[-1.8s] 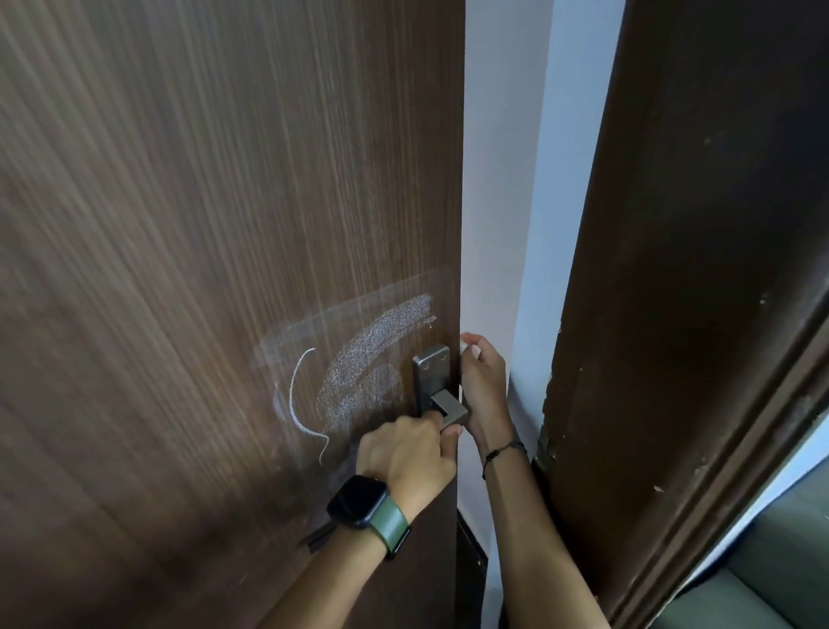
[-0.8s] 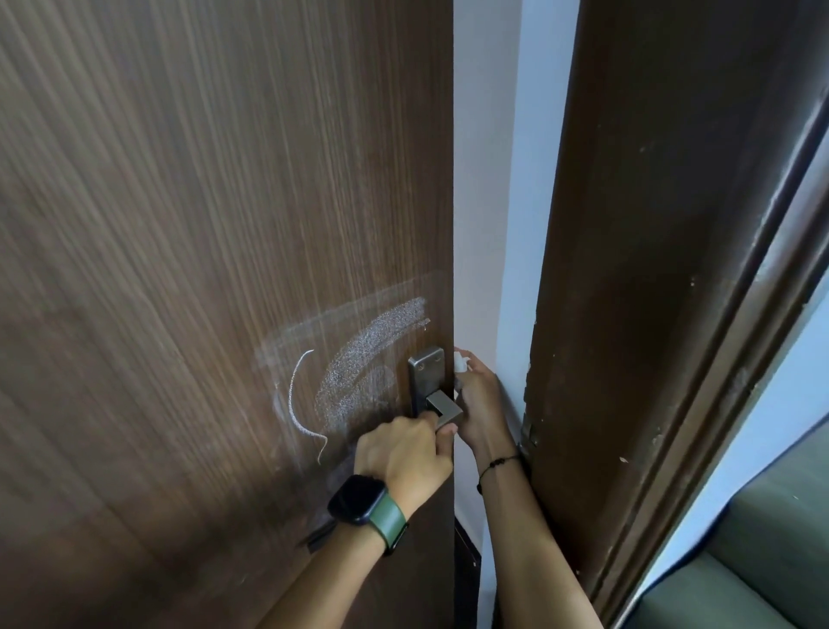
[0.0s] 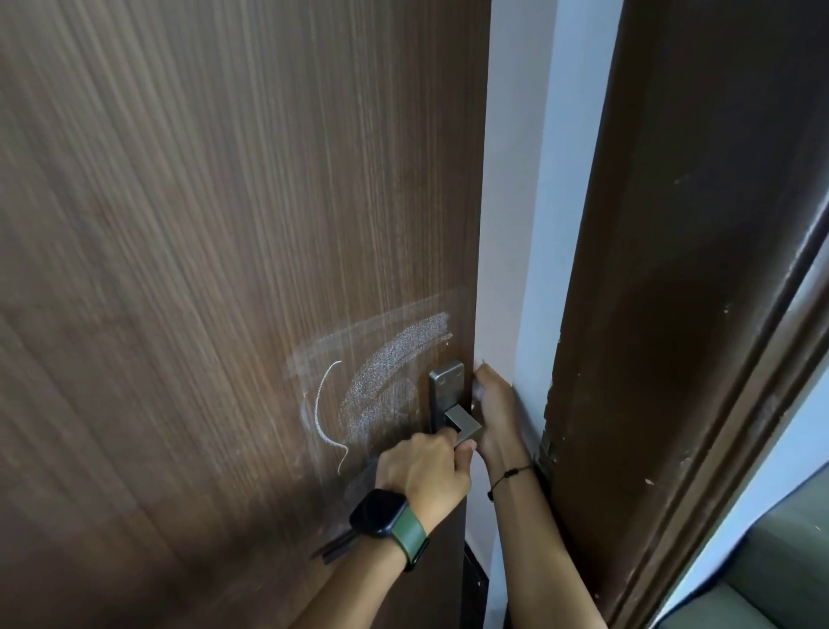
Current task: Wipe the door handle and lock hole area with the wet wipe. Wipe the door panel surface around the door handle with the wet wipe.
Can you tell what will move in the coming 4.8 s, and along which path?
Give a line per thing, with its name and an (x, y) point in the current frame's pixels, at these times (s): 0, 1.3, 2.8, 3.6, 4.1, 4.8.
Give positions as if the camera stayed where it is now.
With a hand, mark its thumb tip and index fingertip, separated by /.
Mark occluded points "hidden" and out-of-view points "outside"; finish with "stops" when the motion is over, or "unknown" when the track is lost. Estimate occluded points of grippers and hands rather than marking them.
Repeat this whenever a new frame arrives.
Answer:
white wet wipe: (479, 364) (498, 420) (572, 562) (554, 384) (530, 446) (481, 480)
brown wooden door with metal handle: (246, 309) (244, 308) (288, 358) (240, 338) stops
left hand: (470, 436)/(452, 444) (481, 448)/(461, 454) (560, 561)/(531, 560) (534, 547)/(529, 535) (537, 573)/(532, 580) (494, 609)/(500, 614)
right hand: (470, 366)/(457, 370) (503, 427)/(484, 412) (548, 575)/(543, 591) (579, 413)/(572, 360) (563, 451)/(544, 443) (489, 478)/(480, 475)

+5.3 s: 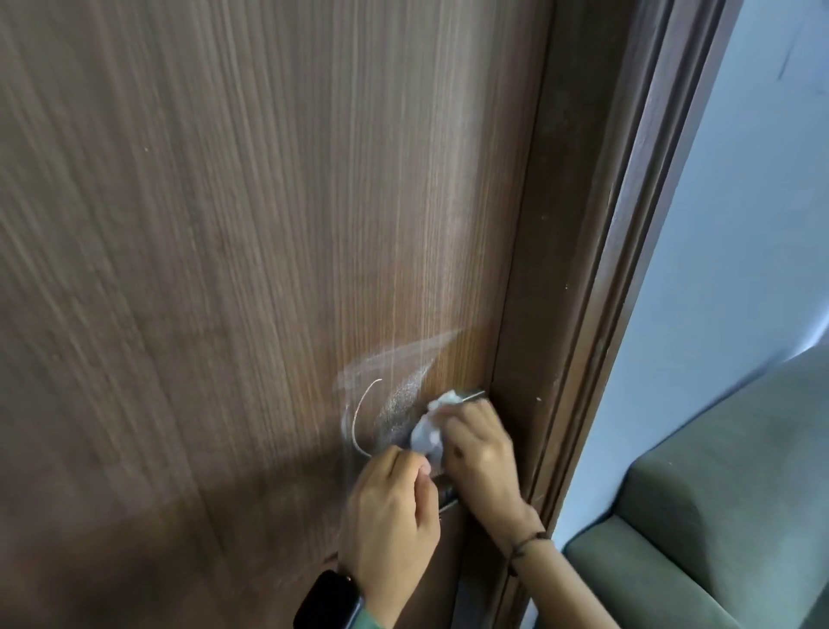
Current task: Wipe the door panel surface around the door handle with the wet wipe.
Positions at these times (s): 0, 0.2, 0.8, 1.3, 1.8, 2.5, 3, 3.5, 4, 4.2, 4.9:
white wet wipe: (431, 428) (451, 345) (390, 434) (393, 447) (389, 453) (350, 386) (331, 427) (322, 428) (392, 436) (370, 471) (412, 454)
left hand: (422, 472)/(430, 483) (413, 478)/(420, 491) (399, 495)/(408, 507) (396, 500)/(403, 514) (374, 477)/(377, 489) (342, 466)/(347, 473) (334, 490)/(338, 500) (330, 508)/(338, 515) (346, 506)/(353, 513) (361, 502)/(364, 512) (341, 515)/(350, 522)
right hand: (446, 415)/(439, 418) (469, 343)/(464, 344) (395, 426)/(393, 429) (396, 439)/(394, 440) (390, 431)/(390, 441) (370, 360)/(362, 374) (343, 404)/(346, 416) (339, 400)/(348, 425) (416, 437)/(410, 433) (395, 464)/(389, 469) (434, 446)/(427, 451)

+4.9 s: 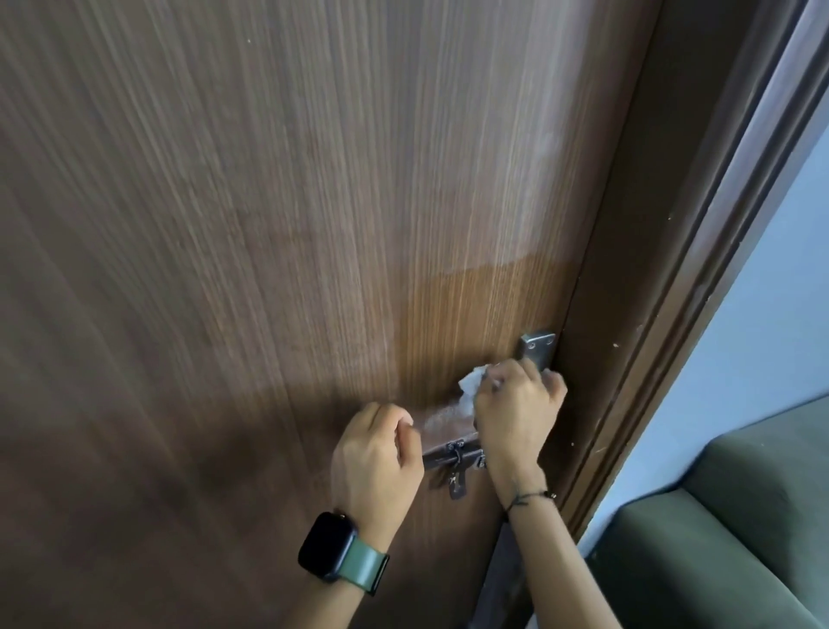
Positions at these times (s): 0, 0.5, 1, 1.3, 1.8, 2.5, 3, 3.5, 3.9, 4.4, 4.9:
white wet wipe: (473, 386) (436, 399) (418, 399) (442, 334) (456, 353) (474, 356) (504, 343) (428, 402) (431, 415) (499, 365) (454, 427)
left hand: (404, 424)/(411, 432) (396, 425)/(404, 432) (379, 424)/(386, 435) (369, 430)/(379, 431) (388, 425)/(397, 432) (392, 422)/(401, 431) (393, 433)/(402, 437) (402, 428)/(406, 439) (404, 441)/(413, 450) (358, 459)/(370, 466) (389, 450)/(399, 460)
right hand: (496, 382)/(488, 386) (464, 397)/(454, 400) (408, 416)/(405, 428) (462, 342)/(453, 320) (463, 368)/(455, 344) (484, 352)/(493, 336) (509, 351)/(512, 335) (420, 430)/(423, 424) (422, 433)/(422, 425) (512, 381)/(499, 376) (450, 484)/(447, 456)

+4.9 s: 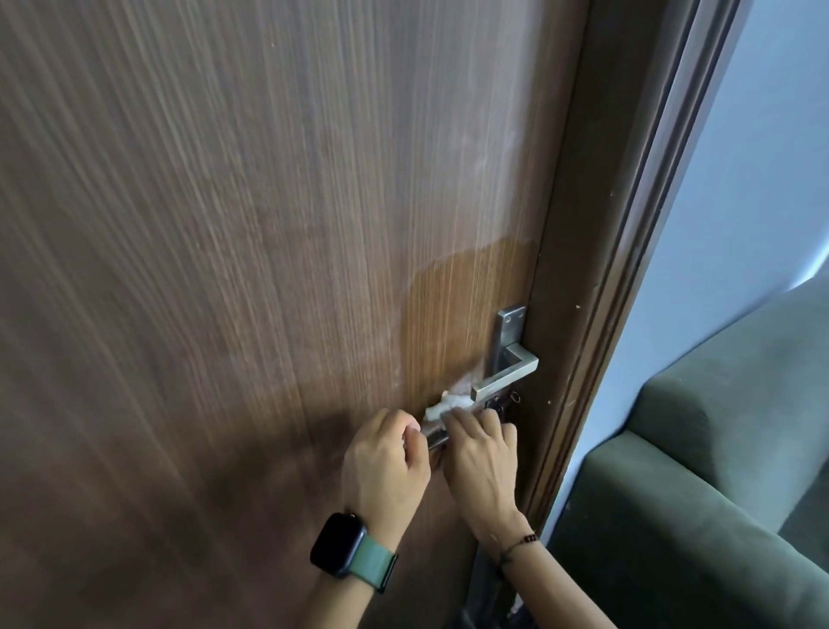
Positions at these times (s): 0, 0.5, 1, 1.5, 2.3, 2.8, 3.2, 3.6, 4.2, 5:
white wet wipe: (448, 406) (440, 406) (443, 400) (447, 411) (446, 411) (433, 420) (501, 393) (480, 401) (464, 413) (464, 391)
left hand: (411, 427)/(417, 437) (408, 427)/(412, 435) (404, 428)/(410, 433) (400, 433)/(409, 437) (401, 435)/(412, 433) (419, 445)/(421, 423) (430, 450)/(437, 433) (446, 442)/(453, 428) (473, 407)/(474, 406) (423, 411)/(432, 409)
right hand: (454, 459)/(447, 434) (421, 455)/(420, 417) (428, 423)/(432, 428) (449, 416)/(447, 415) (454, 421)/(450, 417) (430, 443)/(432, 436) (506, 396)/(502, 387) (477, 418)/(476, 403) (456, 420)/(458, 403) (454, 425)/(455, 387)

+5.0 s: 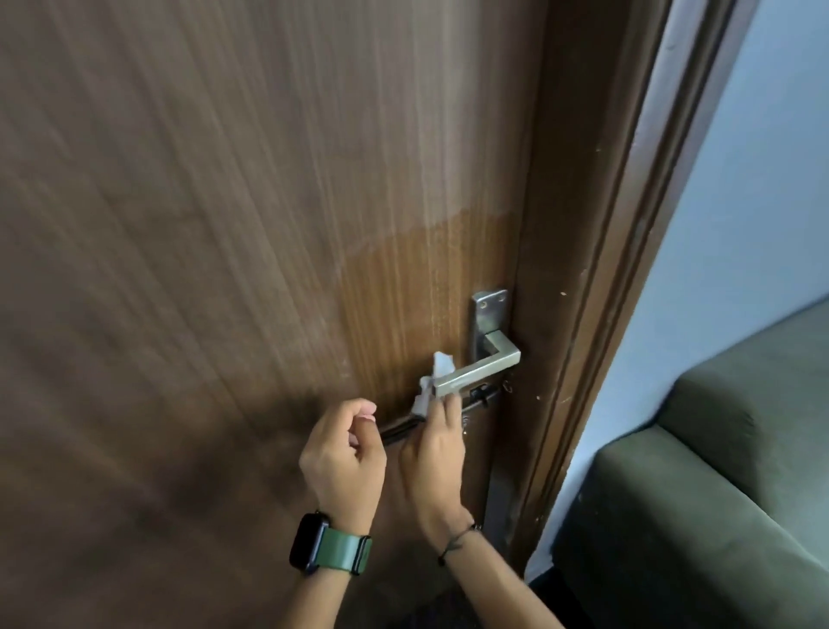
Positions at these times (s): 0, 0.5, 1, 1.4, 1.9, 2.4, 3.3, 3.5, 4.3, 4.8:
white wet wipe: (434, 381) (362, 274) (476, 247) (389, 366) (480, 384) (384, 396) (490, 239) (447, 258) (422, 307) (444, 326)
left hand: (359, 410)/(379, 405) (327, 368)/(347, 360) (349, 370)/(372, 364) (348, 378)/(367, 374) (352, 391)/(372, 388) (357, 385)/(376, 383) (346, 386)/(363, 372) (349, 389)/(365, 379) (343, 388)/(363, 383) (353, 392)/(372, 386)
right hand: (419, 417)/(425, 376) (368, 324)/(367, 284) (455, 296)/(462, 257) (366, 423)/(368, 385) (497, 389)/(488, 380) (393, 411)/(388, 409) (504, 244)/(495, 232) (460, 278)/(442, 265) (437, 317)/(422, 315) (467, 309)/(460, 305)

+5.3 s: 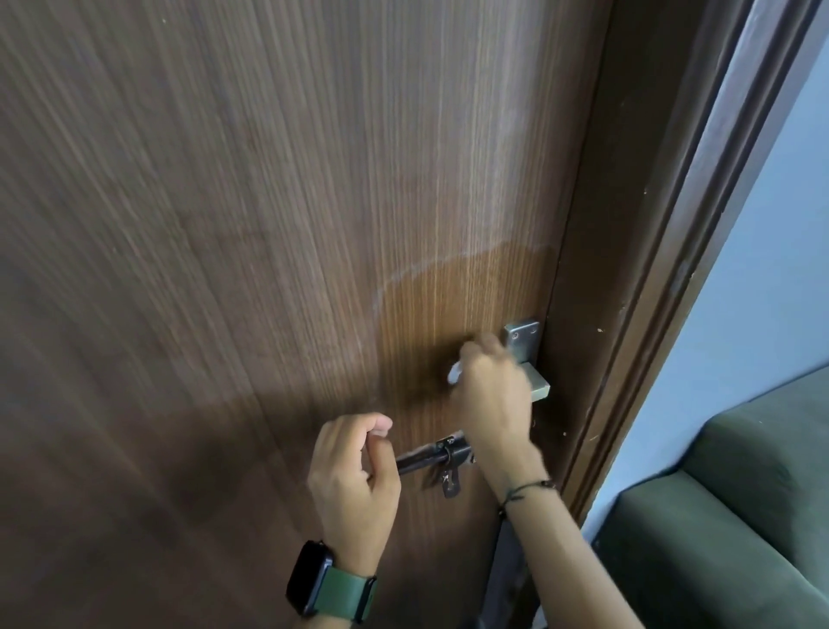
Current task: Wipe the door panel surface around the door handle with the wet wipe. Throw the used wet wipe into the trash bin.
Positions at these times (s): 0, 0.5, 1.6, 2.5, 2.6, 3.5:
white wet wipe: (456, 372) (433, 410) (438, 435) (408, 425) (365, 426) hidden
left hand: (371, 429)/(390, 423) (372, 439)/(393, 435) (396, 447)/(413, 445) (397, 442)/(415, 421) (366, 439)/(375, 420) unknown
right hand: (476, 371)/(467, 368) (441, 451)/(427, 408) (441, 454)/(432, 444) (420, 446)/(403, 426) (383, 445)/(360, 425) unknown

